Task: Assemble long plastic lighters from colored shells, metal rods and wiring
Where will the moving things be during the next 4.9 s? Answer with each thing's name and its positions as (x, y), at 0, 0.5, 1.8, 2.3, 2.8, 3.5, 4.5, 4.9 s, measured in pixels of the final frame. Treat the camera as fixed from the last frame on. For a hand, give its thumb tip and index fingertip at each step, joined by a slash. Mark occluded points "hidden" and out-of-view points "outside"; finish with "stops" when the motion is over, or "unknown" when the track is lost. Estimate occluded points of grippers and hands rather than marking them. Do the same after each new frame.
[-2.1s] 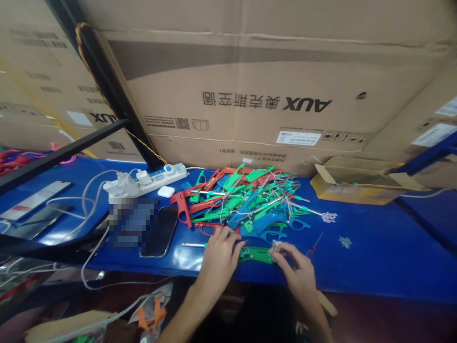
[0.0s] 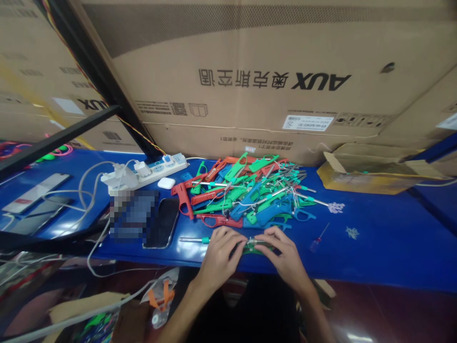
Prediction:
left hand: (244, 243)/(249, 243) (245, 243)/(250, 245) (238, 253)/(239, 234) (233, 252)/(232, 239) (233, 251)/(231, 239) (242, 258)/(244, 241) (242, 252)/(244, 234) (221, 238)/(221, 225)
right hand: (257, 245)/(253, 241) (257, 245)/(252, 242) (255, 247)/(251, 240) (254, 246)/(249, 240) (255, 247)/(249, 239) (255, 247)/(247, 240) stops

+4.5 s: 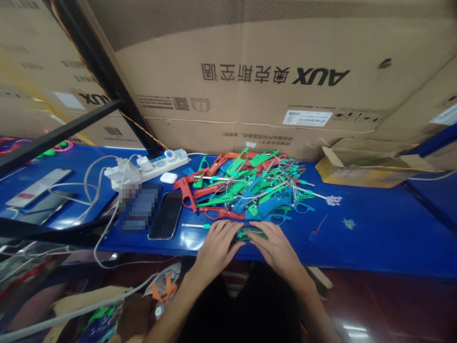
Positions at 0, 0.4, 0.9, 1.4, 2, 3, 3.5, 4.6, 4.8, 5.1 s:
green lighter cover shell: hidden hidden hidden hidden (262, 154) (259, 252) (276, 249) (248, 232) stops
left hand: (243, 242)/(246, 225) (224, 228)/(224, 216) (209, 209)/(211, 204) (234, 160)/(232, 160) (260, 155)/(255, 149) (252, 260)/(250, 270) (269, 265)/(274, 268) (225, 227)/(229, 223) stops
right hand: (253, 241)/(243, 233) (255, 239)/(246, 233) (254, 239)/(252, 225) (260, 235)/(257, 222) (266, 232)/(262, 225) (306, 255)/(328, 240) (268, 266)/(265, 246) (259, 238)/(255, 227) stops

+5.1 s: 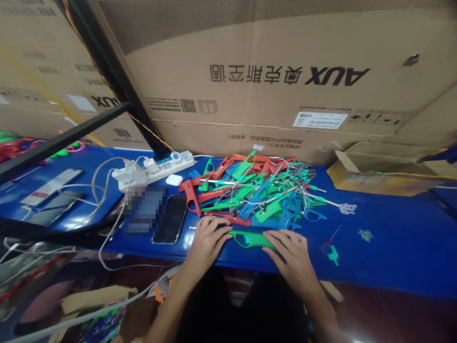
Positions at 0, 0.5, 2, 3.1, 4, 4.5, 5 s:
green lighter body with metal rod: (246, 237) (246, 237) (239, 239) (253, 266) (267, 293) (273, 299) (230, 231)
green lighter cover shell: (253, 239) (254, 239) (244, 243) (255, 287) (256, 321) (259, 336) (229, 248)
left hand: (231, 234)/(234, 230) (232, 234)/(234, 231) (228, 236)/(231, 234) (246, 254)/(265, 267) (272, 275)/(291, 314) (271, 280)/(282, 331) (229, 214)/(244, 217)
right hand: (266, 247)/(262, 235) (267, 247)/(263, 235) (260, 244)/(253, 244) (239, 299)/(228, 273) (274, 263)/(269, 263) (284, 288)/(268, 281) (371, 238)/(376, 242)

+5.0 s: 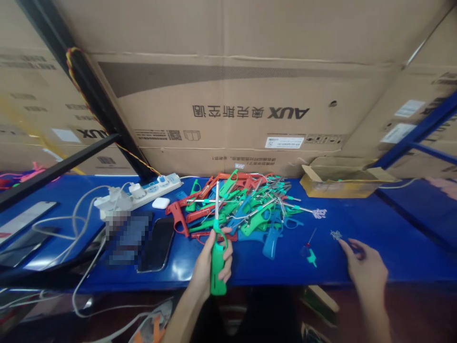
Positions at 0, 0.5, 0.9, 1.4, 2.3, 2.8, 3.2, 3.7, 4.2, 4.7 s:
green lighter body with metal rod: (218, 248) (219, 249) (221, 249) (221, 248) (210, 246) (209, 250) (204, 251) (206, 254) (209, 251) (220, 241)
green lighter cover shell: (218, 265) (223, 261) (224, 260) (224, 260) (215, 257) (214, 259) (211, 260) (214, 261) (220, 257) (230, 249)
left hand: (216, 232)/(231, 233) (220, 232)/(228, 232) (221, 232)/(228, 233) (222, 231)/(227, 228) (206, 229)/(212, 230) (208, 235)/(207, 234) (208, 237)/(200, 236) (202, 237)/(203, 238) (211, 236)/(206, 237) (228, 244)/(223, 232)
right hand: (340, 238)/(346, 242) (339, 236)/(341, 242) (336, 237)/(336, 238) unknown

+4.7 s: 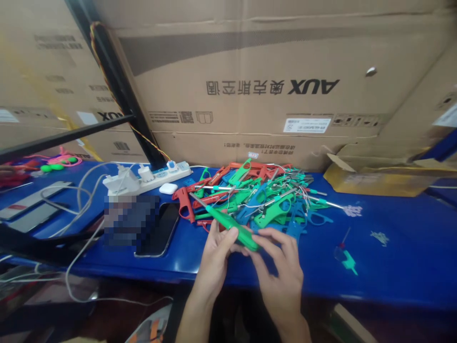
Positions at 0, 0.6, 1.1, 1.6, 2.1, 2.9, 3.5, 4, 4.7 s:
green lighter cover shell: (241, 234) (243, 235) (241, 237) (230, 238) (234, 240) (230, 238) (232, 239) stops
red-handled screwdriver: (342, 246) (342, 246) (342, 246) (342, 243) (344, 233) (280, 248) (278, 247) stops
left hand: (239, 227)/(233, 217) (240, 227)/(225, 212) (246, 227)/(252, 225) (236, 222)/(241, 221) (239, 222)/(246, 220) (235, 220)/(239, 217) stops
right hand: (255, 248)/(252, 237) (259, 244)/(252, 235) (256, 266)/(248, 259) (328, 252)/(335, 241) (342, 234)/(343, 230) (301, 239)/(292, 239) (296, 238)/(287, 237) (294, 237)/(286, 237) (296, 243)/(291, 228)

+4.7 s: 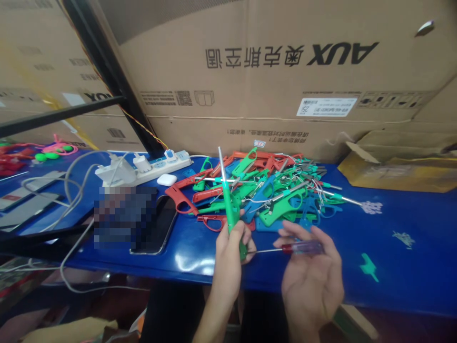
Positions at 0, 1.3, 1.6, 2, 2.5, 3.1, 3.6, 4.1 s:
red-handled screwdriver: (288, 249) (286, 245) (287, 244) (285, 242) (283, 240) (288, 250) (284, 244) (281, 250)
left hand: (246, 217)/(245, 214) (241, 215)/(241, 213) stops
right hand: (314, 250)/(308, 231) (300, 245)/(299, 229) (292, 241)/(298, 226) (293, 244)/(301, 225) (298, 241)/(299, 221) (297, 246)/(298, 229) (298, 243)/(299, 220) (296, 247)/(294, 231)

